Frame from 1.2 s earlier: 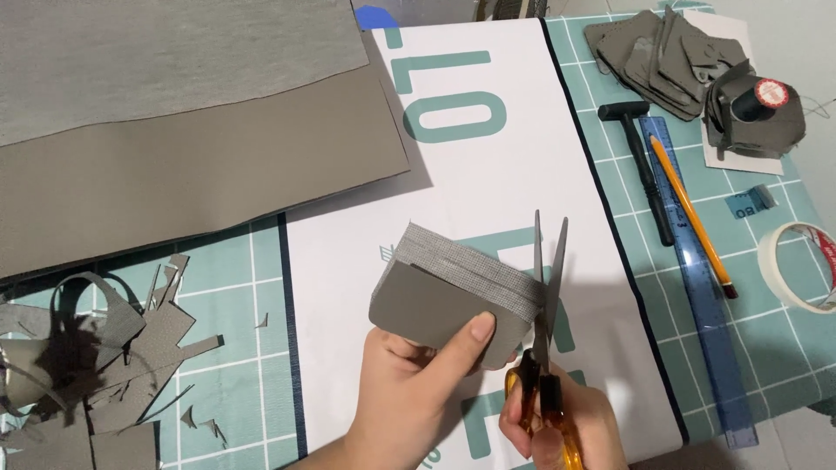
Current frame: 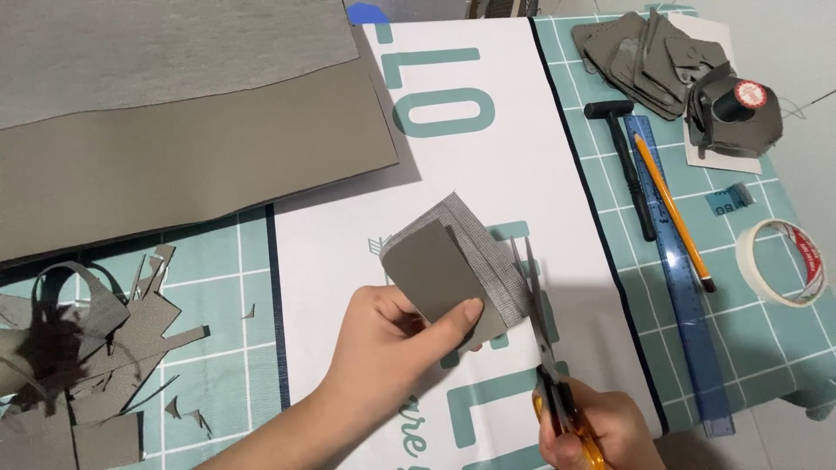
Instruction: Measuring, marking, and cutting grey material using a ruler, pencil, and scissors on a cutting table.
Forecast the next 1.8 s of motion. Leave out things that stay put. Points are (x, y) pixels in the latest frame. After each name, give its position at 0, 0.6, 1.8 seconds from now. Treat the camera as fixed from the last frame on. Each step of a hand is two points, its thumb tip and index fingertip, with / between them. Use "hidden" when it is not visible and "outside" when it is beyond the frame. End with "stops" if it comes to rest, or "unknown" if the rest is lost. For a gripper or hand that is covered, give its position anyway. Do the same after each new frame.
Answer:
orange-handled scissors: (550, 372) (636, 341) (608, 366)
small stack of grey material pieces: (456, 272) (470, 294) (438, 328)
left hand: (476, 306)/(472, 345) (492, 329)/(482, 362) (443, 287)/(469, 305)
right hand: (555, 391)/(567, 440) (519, 363)/(550, 338) (495, 378)/(526, 360)

